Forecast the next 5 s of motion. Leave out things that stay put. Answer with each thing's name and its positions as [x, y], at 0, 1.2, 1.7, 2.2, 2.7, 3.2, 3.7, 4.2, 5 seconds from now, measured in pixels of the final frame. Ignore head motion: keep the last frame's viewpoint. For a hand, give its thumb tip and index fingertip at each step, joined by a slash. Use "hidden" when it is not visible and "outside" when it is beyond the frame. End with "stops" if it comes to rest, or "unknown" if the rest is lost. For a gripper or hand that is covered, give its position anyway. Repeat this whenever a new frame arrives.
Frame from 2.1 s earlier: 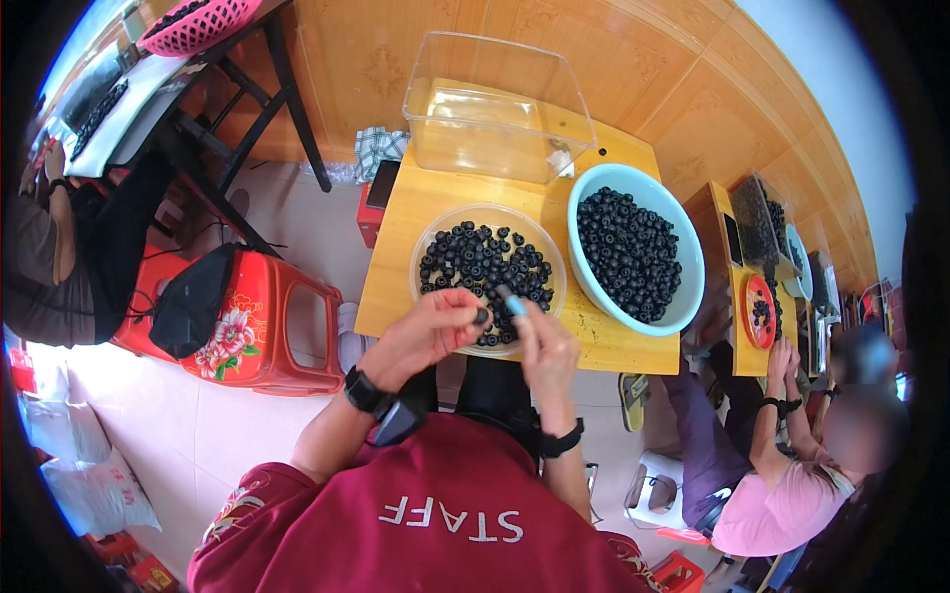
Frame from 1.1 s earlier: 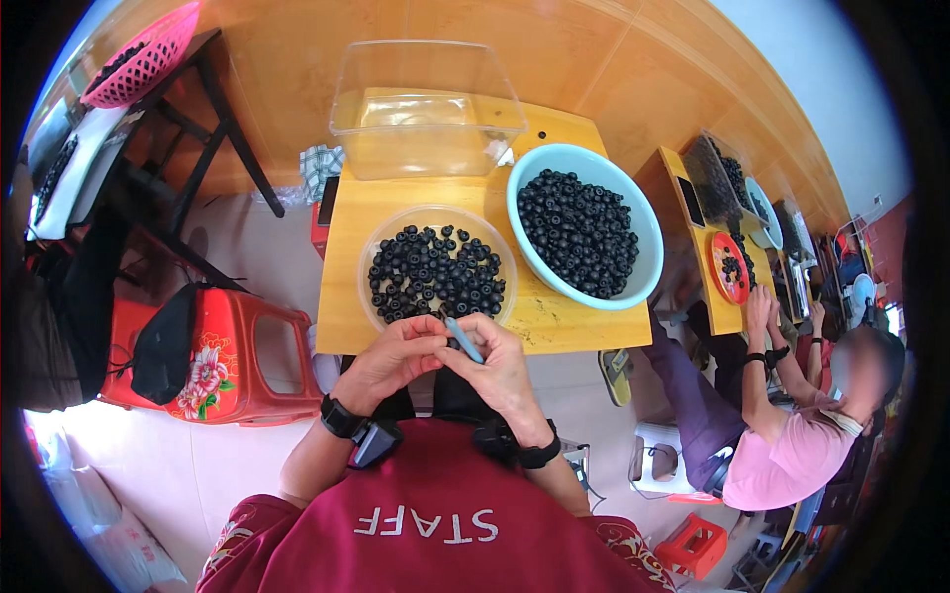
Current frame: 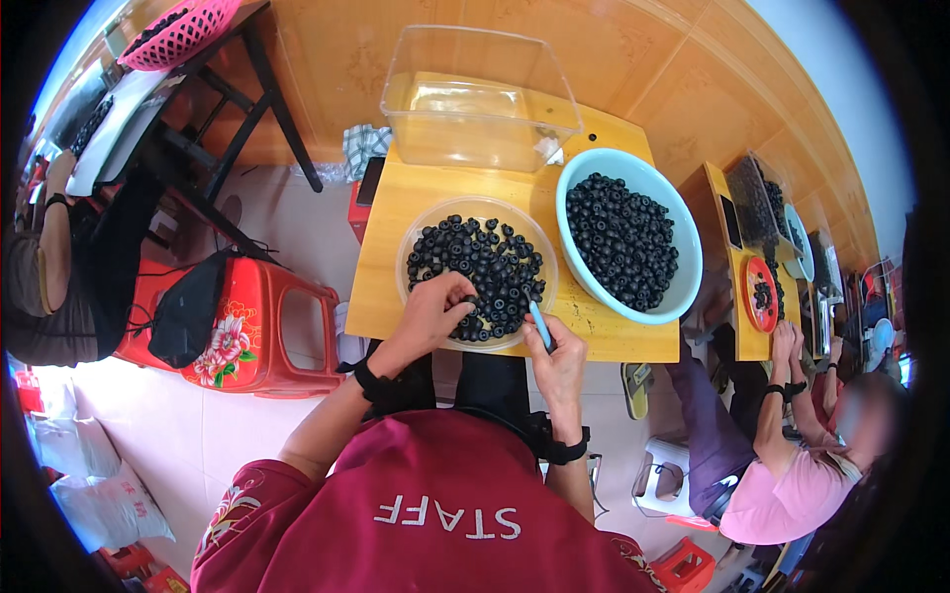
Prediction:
light blue utility knife: [539, 322] [492, 332] [535, 315] [500, 313] [550, 307] [539, 290] [540, 302] [536, 302] [524, 313]
small black fruit: hidden [467, 312] [466, 321] [466, 333] hidden hidden hidden hidden hidden
left hand: [464, 309]/[464, 297] [458, 311]/[460, 302] [458, 318]/[456, 309] [460, 331]/[457, 322] [472, 320]/[476, 315] [449, 309]/[452, 303] [490, 316]/[498, 302] [496, 315]/[503, 306] [455, 304]/[465, 294]
right hand: [532, 328]/[534, 320] [495, 341]/[494, 320] [524, 320]/[529, 301] [473, 333]/[477, 325] [535, 319]/[539, 312] [538, 299]/[543, 290] [530, 309]/[534, 303] [526, 307]/[527, 302] [527, 328]/[526, 313]

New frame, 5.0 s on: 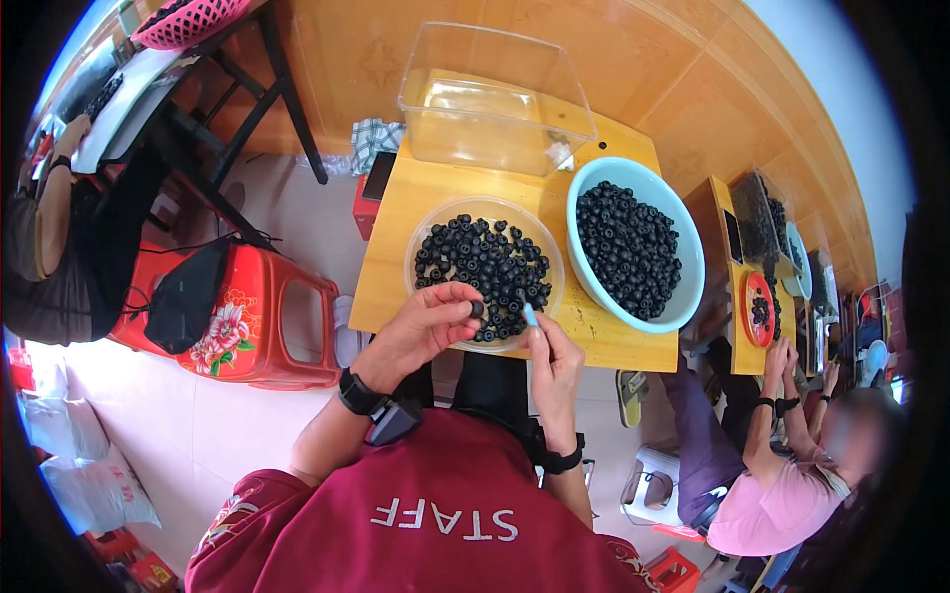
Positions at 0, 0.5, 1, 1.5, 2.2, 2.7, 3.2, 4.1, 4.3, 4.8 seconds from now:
light blue utility knife: [530, 316] [502, 341] [503, 339] [534, 313] [532, 311] [515, 328] [640, 280] [616, 287] [618, 288] [508, 334]
small black fruit: [477, 308] [484, 317] [485, 318] [483, 337] [493, 334] [493, 341] hidden hidden hidden hidden
small black fruit: hidden hidden hidden hidden hidden hidden hidden [459, 266] [460, 295] [475, 315]
left hand: [464, 303]/[474, 294] [471, 312]/[480, 303] [471, 313]/[477, 307] [472, 334]/[473, 327] [483, 331]/[482, 320] [486, 331]/[486, 327] [460, 278]/[463, 264] [454, 258]/[464, 258] [452, 286]/[469, 280] [466, 313]/[480, 296]
right hand: [533, 331]/[531, 316] [509, 350]/[508, 331] [507, 352]/[511, 329] [537, 326]/[539, 311] [503, 327]/[501, 326] [495, 341]/[500, 331] [627, 284]/[639, 275] [613, 290]/[617, 290] [612, 293]/[618, 289] [511, 345]/[512, 325]

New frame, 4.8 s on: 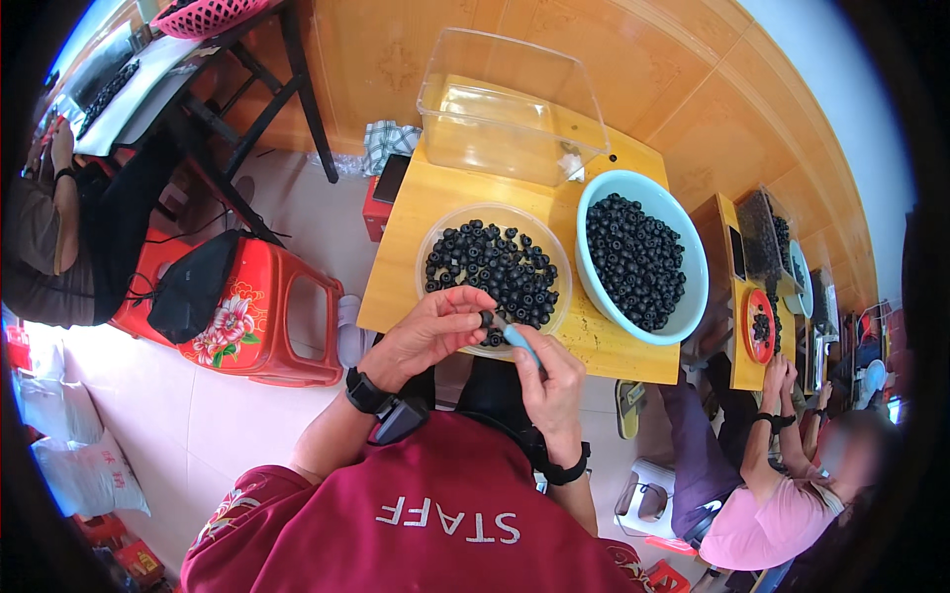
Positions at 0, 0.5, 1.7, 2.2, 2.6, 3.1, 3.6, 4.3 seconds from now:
light blue utility knife: [517, 339] [508, 343] [550, 325] [534, 321] [510, 339] [704, 277] [602, 293] [601, 294]
small black fruit: [485, 319] [492, 322] [492, 335] [497, 344] [494, 342] hidden hidden hidden
left hand: [476, 317]/[491, 301] [482, 319]/[490, 307] [481, 329]/[482, 320] [486, 340]/[487, 329] [477, 333]/[481, 326] [453, 309]/[455, 306] [488, 297]/[489, 281] [506, 299]/[516, 298]
right hand: [518, 350]/[520, 331] [515, 352]/[515, 333] [528, 335]/[532, 314] [504, 346]/[506, 334] [486, 348]/[491, 336] [692, 275]/[708, 262] [597, 300]/[605, 289] [597, 297]/[602, 288]

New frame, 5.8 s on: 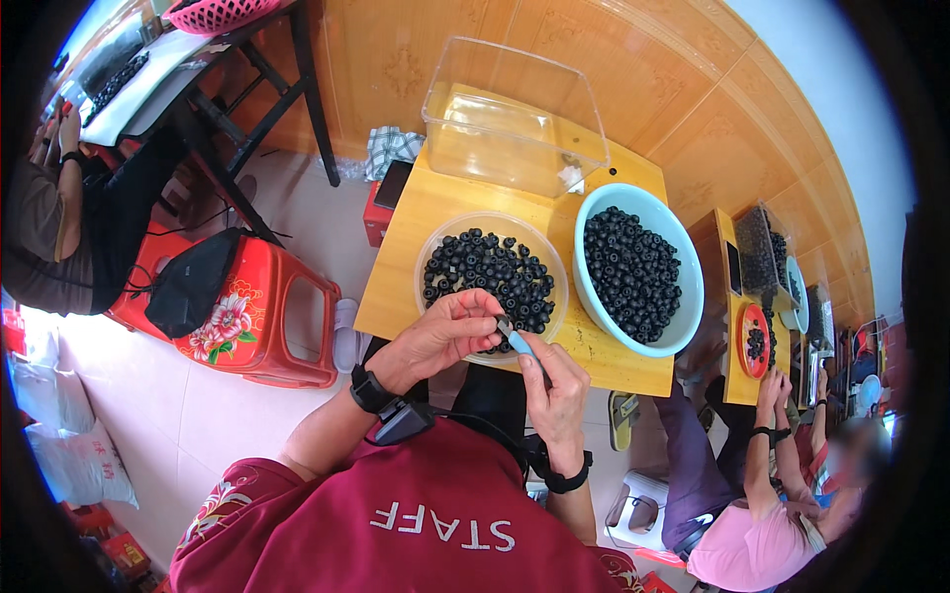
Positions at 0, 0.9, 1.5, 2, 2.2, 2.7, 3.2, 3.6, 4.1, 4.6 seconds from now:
light blue utility knife: [518, 342] [548, 328] [540, 325] [551, 334] [684, 312] [619, 316] [617, 312] [618, 313] [621, 314] [518, 342]
small black fruit: [500, 322] [493, 335] [501, 343] hidden hidden hidden hidden hidden hidden hidden
small black fruit: hidden hidden hidden hidden hidden hidden hidden hidden [467, 291] [489, 317]
left hand: [491, 320]/[497, 309] [483, 330]/[483, 321] [494, 341]/[490, 331] [485, 336]/[482, 330] [454, 317]/[452, 311] [482, 318]/[495, 308] [484, 318]/[489, 311] [485, 320]/[487, 313] [462, 285]/[470, 283] [480, 314]/[488, 303]
right hand: [524, 355]/[526, 335] [542, 335]/[547, 318] [511, 345]/[515, 337] [529, 342]/[530, 334] [665, 304]/[675, 293] [615, 321]/[620, 315] [614, 320]/[619, 317] [617, 319]/[620, 318] [616, 318]/[623, 309] [521, 352]/[526, 332]

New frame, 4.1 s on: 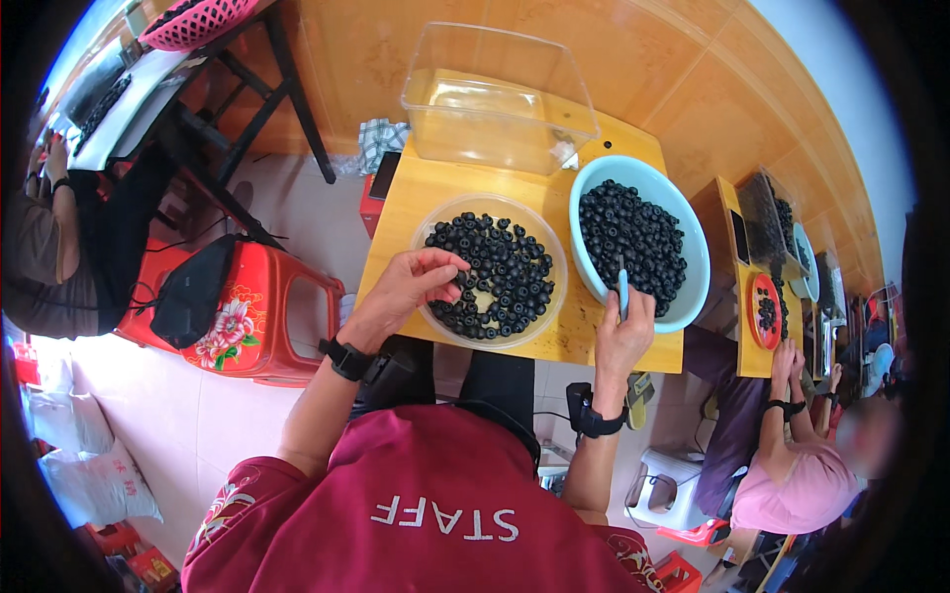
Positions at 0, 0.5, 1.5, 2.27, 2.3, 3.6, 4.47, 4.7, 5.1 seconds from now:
light blue utility knife: [623, 291] [515, 326] [530, 297] [519, 320] [517, 326] [601, 313] [510, 327] stops
small black fruit: [462, 277] [483, 302] [479, 329] [489, 341] [490, 341] hidden hidden hidden hidden
left hand: [455, 272]/[464, 269] [474, 299]/[483, 287] [470, 319]/[476, 311] [482, 336]/[483, 327] [484, 336]/[485, 327] [484, 317]/[493, 311] [473, 302]/[480, 290] [471, 306]/[476, 292] [469, 307]/[473, 296]
right hand: [618, 295]/[625, 285] [519, 335]/[523, 315] [532, 319]/[535, 301] [492, 341]/[496, 333] [491, 341]/[495, 333] [586, 314]/[589, 307] [508, 332]/[510, 319] stops

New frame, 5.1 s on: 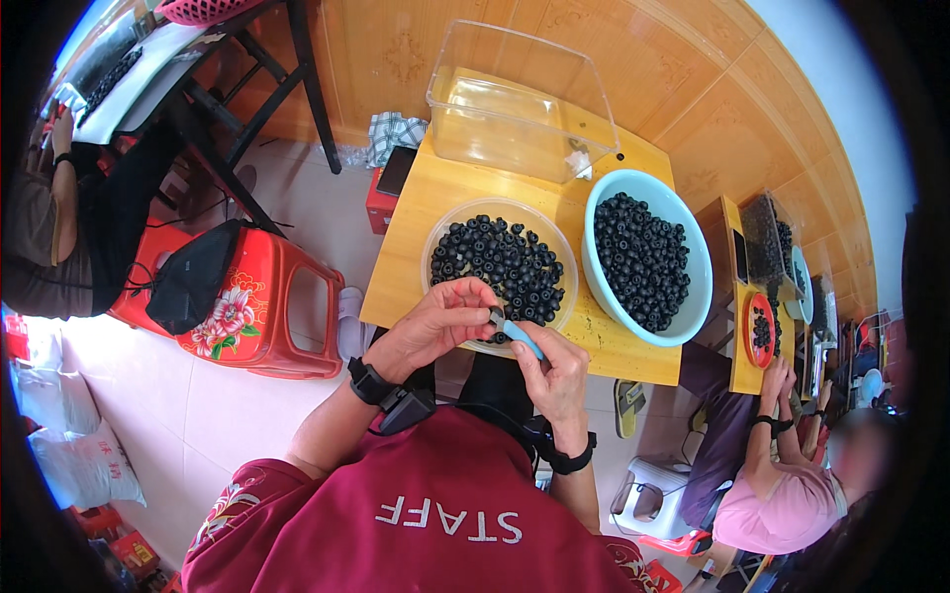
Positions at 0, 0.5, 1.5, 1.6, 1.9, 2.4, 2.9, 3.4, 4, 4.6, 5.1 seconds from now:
light blue utility knife: [518, 335] [518, 330] [528, 336] [528, 337] [552, 329] [660, 291] [598, 318] [529, 327] [511, 326] [537, 300] [523, 320]
small black fruit: [496, 314] [494, 313] [506, 344] [506, 344] hidden hidden hidden hidden hidden hidden hidden
small black fruit: hidden hidden hidden hidden hidden hidden hidden [489, 290] [488, 300] [487, 337] [501, 323]
left hand: [486, 312]/[490, 301] [483, 311]/[483, 305] [499, 345]/[500, 335] [499, 344]/[500, 334] [484, 315]/[486, 312] [478, 314]/[483, 303] [491, 305]/[494, 298] [478, 284]/[489, 276] [478, 298]/[485, 287] [477, 322]/[479, 315] [490, 321]/[487, 311]
right hand: [519, 342]/[520, 327] [519, 335]/[522, 322] [509, 343]/[511, 337] [508, 344]/[509, 338] [534, 339]/[535, 333] [645, 290]/[657, 275] [587, 322]/[592, 312] [527, 335]/[530, 319] [512, 332]/[513, 315] [538, 316]/[539, 303] [494, 332]/[504, 310]

